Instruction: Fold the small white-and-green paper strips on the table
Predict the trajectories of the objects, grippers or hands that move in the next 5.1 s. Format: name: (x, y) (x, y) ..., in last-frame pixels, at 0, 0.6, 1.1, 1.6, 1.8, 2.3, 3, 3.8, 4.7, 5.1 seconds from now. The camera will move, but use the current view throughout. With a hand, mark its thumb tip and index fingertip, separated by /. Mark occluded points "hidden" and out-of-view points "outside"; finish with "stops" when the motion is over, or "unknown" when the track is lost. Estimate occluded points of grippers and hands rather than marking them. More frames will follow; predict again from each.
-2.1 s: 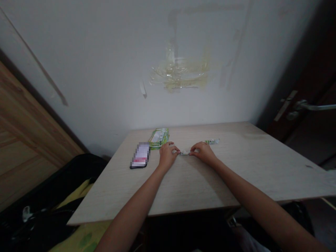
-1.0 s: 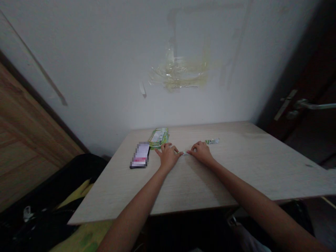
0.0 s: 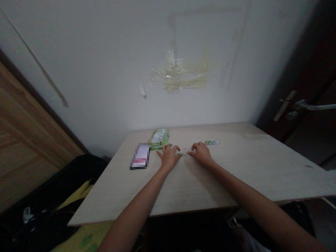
left hand: (182, 154)/(179, 151) (183, 155)/(183, 155) (187, 158)/(185, 159) (187, 159)/(186, 155) (187, 159)/(186, 155) (187, 159)/(185, 155) (186, 158)/(185, 155) (185, 157)/(185, 155) stops

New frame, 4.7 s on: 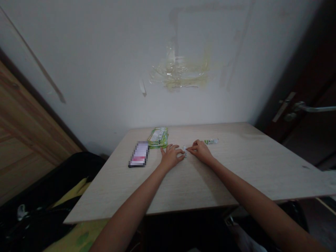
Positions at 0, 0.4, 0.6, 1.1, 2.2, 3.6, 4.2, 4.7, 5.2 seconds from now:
right hand: (188, 150)/(187, 149) (189, 153)/(187, 152) (189, 154)/(187, 154) (189, 153)/(187, 153) (187, 151)/(185, 150) (188, 152)/(185, 151) (186, 154)/(185, 150) stops

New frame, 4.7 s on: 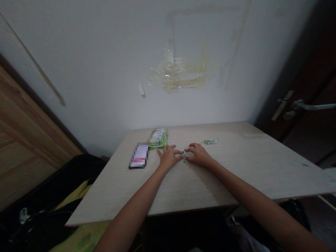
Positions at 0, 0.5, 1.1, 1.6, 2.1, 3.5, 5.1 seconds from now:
bundle of white-and-green folded paper strips: (211, 141) (211, 141) (211, 141) (211, 141) (206, 142) (197, 144) (196, 146)
right hand: (187, 158)/(185, 151) (186, 155)/(186, 149) (186, 160)/(186, 149) (191, 153)/(188, 151) (205, 143)/(205, 138) (196, 145)/(196, 143) (196, 146)/(197, 146)

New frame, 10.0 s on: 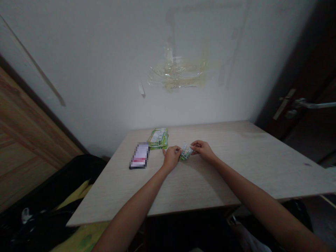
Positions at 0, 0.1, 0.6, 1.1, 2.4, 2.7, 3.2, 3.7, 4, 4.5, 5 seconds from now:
right hand: (190, 148)/(191, 146) (190, 148)/(192, 147) (190, 147)/(192, 146) (190, 147)/(191, 146) (193, 147)/(192, 143) (192, 152)/(193, 146) (192, 153)/(192, 146) (191, 154)/(190, 149) (191, 155)/(190, 150) (191, 154)/(190, 149) (191, 152)/(188, 150)

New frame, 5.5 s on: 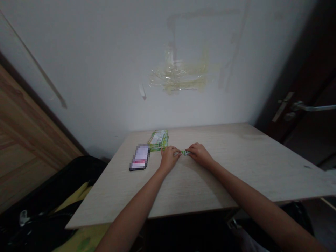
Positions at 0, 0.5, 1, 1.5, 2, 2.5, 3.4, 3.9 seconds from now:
white-and-green folded paper strip: (186, 152) (198, 147) (201, 146) (204, 146) (207, 145) stops
bundle of white-and-green folded paper strips: (186, 152) (199, 147) (197, 146) (200, 143) (207, 145) stops
flat white paper sheet with green border: (159, 137) (159, 137) (159, 137) (159, 138) (161, 141) (162, 141) (181, 148) (183, 151)
left hand: (180, 154)/(181, 153) (179, 153)/(179, 153) (179, 155)/(180, 154) (174, 152)/(172, 144) (172, 151)/(168, 145) (167, 149)/(166, 147) (181, 154)/(182, 155) (181, 155)/(182, 153)
right hand: (189, 154)/(185, 151) (201, 147)/(197, 147) (198, 147)/(195, 147) (201, 145)/(199, 143) (189, 155)/(187, 155) (190, 154)/(188, 154) (192, 153)/(188, 149) (189, 156)/(187, 156)

